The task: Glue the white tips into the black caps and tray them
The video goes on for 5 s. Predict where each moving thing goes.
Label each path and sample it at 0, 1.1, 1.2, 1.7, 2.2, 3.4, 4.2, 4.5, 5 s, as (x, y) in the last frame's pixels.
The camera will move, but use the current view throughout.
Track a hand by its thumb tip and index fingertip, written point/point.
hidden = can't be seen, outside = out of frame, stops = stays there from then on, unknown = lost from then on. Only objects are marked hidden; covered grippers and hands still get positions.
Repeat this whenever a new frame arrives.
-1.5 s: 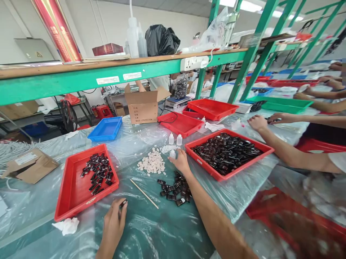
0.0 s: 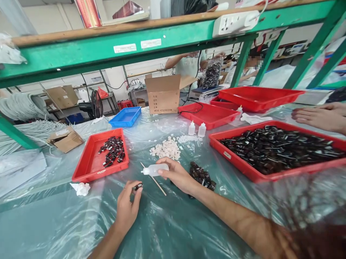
translucent glue bottle: (156, 170) (151, 187) (151, 187) (149, 190) (151, 188) (154, 181) (152, 189) stops
left hand: (138, 188)/(140, 184) (141, 190)/(145, 187) (141, 189)/(145, 187) (142, 189)/(146, 187) (142, 189)/(145, 187) (141, 190)/(146, 188) stops
right hand: (157, 172)/(157, 168) (156, 193)/(151, 181) (156, 193)/(151, 181) (157, 193)/(148, 184) (156, 192)/(151, 182) (154, 187)/(153, 173) (157, 193)/(147, 185) stops

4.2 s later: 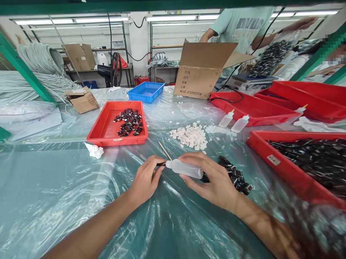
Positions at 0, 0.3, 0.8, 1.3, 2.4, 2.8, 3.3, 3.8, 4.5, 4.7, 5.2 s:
translucent glue bottle: (184, 168) (184, 169) (186, 169) (186, 147) (165, 153) stops
black cap: (161, 164) (161, 164) (162, 165) (158, 159) (167, 175) (164, 168) (163, 171) (163, 174) (161, 185) (165, 190) (168, 185)
small white tip: hidden hidden hidden hidden (190, 145) (180, 163) (170, 167) (170, 175) hidden hidden hidden
left hand: (161, 166)/(167, 165) (162, 166)/(167, 165) (162, 166)/(168, 166) (160, 161)/(164, 158) (169, 176)/(175, 174) (166, 171)/(171, 168) (170, 171)/(172, 172) (170, 173)/(173, 180) (172, 184)/(169, 190) (175, 191)/(177, 191) (170, 184)/(178, 181)
right hand: (183, 174)/(178, 163) (183, 175)/(178, 164) (184, 174)/(179, 164) (184, 152)/(185, 144) (189, 147)/(186, 149) (180, 158)/(175, 157) (174, 168)/(167, 169) (170, 179)/(169, 180) (229, 128)/(233, 124) unknown

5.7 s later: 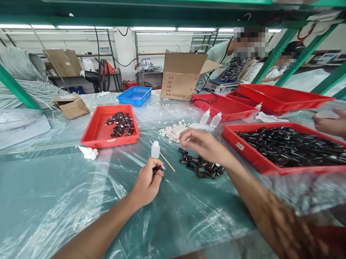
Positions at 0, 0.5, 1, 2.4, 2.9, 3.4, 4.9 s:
black cap: (157, 169) (156, 169) (158, 172) (149, 174) (134, 156) hidden hidden
left hand: (160, 170)/(162, 168) (159, 168)/(158, 167) (160, 171)/(160, 169) (157, 171)/(156, 169) (141, 151)/(141, 151) (120, 104)/(117, 102) (135, 151)/(140, 149)
right hand: (183, 143)/(182, 143) (164, 170)/(163, 169) (165, 173)/(165, 172) (166, 182)/(168, 172) (159, 184)/(169, 177) unknown

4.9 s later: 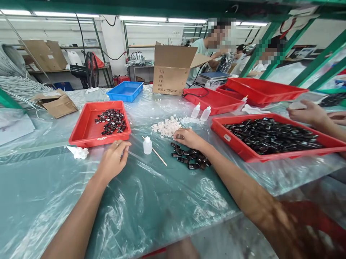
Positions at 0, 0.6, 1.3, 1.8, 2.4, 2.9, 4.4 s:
translucent glue bottle: (148, 145) (148, 145) (148, 145) (148, 145) (148, 145) (156, 145) (160, 149)
black cap: hidden hidden (173, 143) (162, 150) (147, 149) (138, 147) (140, 150)
small white tip: (174, 137) (159, 159) (152, 165) (146, 169) stops
left hand: (126, 147)/(131, 146) (150, 161)/(152, 155) (149, 162)/(153, 164) (149, 165)/(153, 162) (149, 152)/(150, 152) (139, 149)/(141, 147) (141, 151)/(144, 148)
right hand: (177, 139)/(175, 140) (161, 159)/(162, 158) (174, 144)/(176, 143) (161, 153)/(162, 151) (154, 147)/(154, 138) (154, 152)/(151, 141) (161, 154)/(154, 148)

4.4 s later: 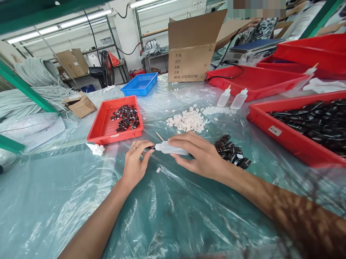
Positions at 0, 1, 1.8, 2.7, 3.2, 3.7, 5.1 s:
translucent glue bottle: (172, 148) (173, 139) (171, 145) (170, 151) (177, 129) hidden (181, 133)
black cap: (150, 147) (146, 144) (148, 149) (148, 150) (148, 146) (152, 147) (158, 155)
small white tip: (158, 170) (158, 170) (158, 170) (158, 170) (158, 170) (158, 170) (163, 153)
left hand: (152, 149)/(155, 146) (147, 148)/(151, 142) (150, 149)/(153, 147) (152, 150)/(155, 149) (151, 148)/(149, 146) (154, 149)/(150, 146) (162, 156)/(161, 155)
right hand: (174, 153)/(165, 147) (173, 142)/(171, 136) (171, 150)/(168, 140) (173, 155)/(164, 151) (176, 133)/(175, 126) unknown

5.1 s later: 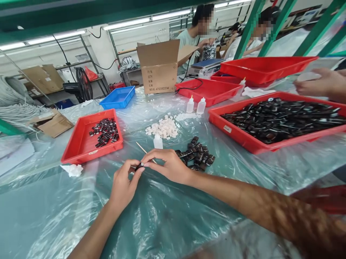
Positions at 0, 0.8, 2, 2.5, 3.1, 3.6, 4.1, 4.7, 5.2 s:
black cap: (137, 167) (139, 172) (138, 176) (133, 165) (137, 166) (141, 170) (142, 172) (110, 168) hidden
left hand: (142, 167)/(141, 166) (146, 169)/(143, 174) (145, 172)/(146, 169) (139, 163)/(136, 163) (143, 167)/(141, 167) (145, 172)/(145, 171) (145, 174)/(145, 173) (117, 162)/(116, 155) (113, 150)/(111, 147)
right hand: (143, 164)/(143, 166) (145, 169)/(146, 175) (186, 116)/(191, 113) (136, 170)/(143, 168) (140, 166)/(145, 167) (139, 175)/(145, 173) (139, 175)/(145, 173) (177, 112)/(181, 118) (188, 113)/(188, 112)

